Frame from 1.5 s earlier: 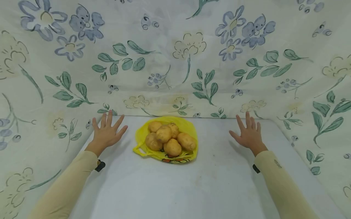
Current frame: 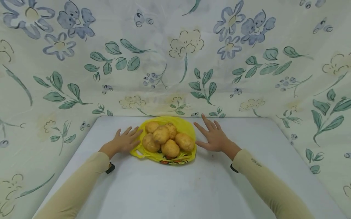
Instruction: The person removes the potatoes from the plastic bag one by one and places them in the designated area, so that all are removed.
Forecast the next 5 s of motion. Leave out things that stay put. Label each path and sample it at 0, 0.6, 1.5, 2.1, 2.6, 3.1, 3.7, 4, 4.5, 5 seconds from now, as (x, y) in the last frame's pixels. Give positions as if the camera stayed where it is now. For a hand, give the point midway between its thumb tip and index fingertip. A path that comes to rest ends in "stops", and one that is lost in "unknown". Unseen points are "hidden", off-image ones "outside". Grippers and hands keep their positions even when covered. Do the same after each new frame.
oval yellow potato: (184, 142) (184, 142) (183, 143) (182, 144) (182, 144) (181, 143) (182, 144) (182, 143) (186, 138) (193, 131)
right hand: (187, 132) (175, 138) (170, 144) (169, 144) (169, 144) (170, 144) (169, 144) (170, 143) (174, 138) (179, 131)

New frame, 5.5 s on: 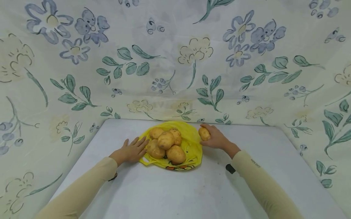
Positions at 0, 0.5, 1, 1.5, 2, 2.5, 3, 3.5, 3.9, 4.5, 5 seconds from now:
right hand: (191, 133) (196, 129) (196, 130) (196, 131) (196, 132) (195, 134) (196, 134) (200, 129) (209, 125) (211, 123) (200, 122)

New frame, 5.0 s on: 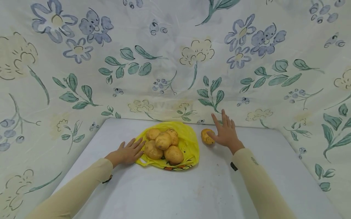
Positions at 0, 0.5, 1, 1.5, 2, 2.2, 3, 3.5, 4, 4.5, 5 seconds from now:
yellow potato: (163, 141) (163, 141) (163, 141) (163, 141) (162, 142) (162, 142) (166, 138) (175, 139) (180, 138) (185, 135) (196, 126)
right hand: (200, 123) (180, 124) (162, 129) (149, 136) (147, 138) (149, 140) (152, 137) (163, 138) (168, 136) (172, 134) (181, 126)

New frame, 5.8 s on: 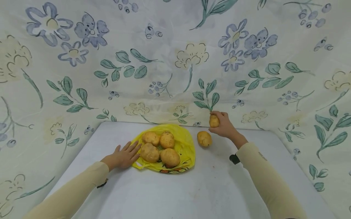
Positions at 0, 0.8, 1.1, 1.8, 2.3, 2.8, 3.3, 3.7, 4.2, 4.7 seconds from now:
yellow potato: (214, 122) (219, 130) (220, 132) (220, 136) stops
right hand: (199, 121) (205, 129) (206, 132) (207, 136) (207, 137) (208, 136) (215, 129) (222, 128) (222, 128) (206, 127)

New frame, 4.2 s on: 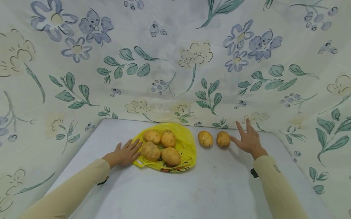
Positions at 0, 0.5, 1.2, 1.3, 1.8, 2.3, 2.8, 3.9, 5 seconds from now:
right hand: (224, 129) (207, 127) (182, 134) (182, 135) (179, 138) (178, 139) (172, 141) (155, 151) (150, 157)

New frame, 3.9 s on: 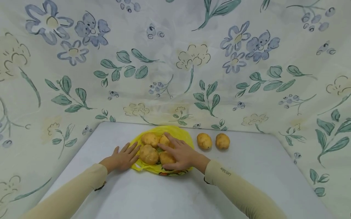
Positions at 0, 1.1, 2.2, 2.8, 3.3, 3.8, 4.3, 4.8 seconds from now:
large round yellow potato: (168, 159) (168, 159) (168, 162) (168, 162) (169, 163) (170, 163) (171, 165) (172, 167)
right hand: (153, 154) (148, 160) (151, 169) (153, 170) (154, 165) (156, 165) (157, 167) (158, 168)

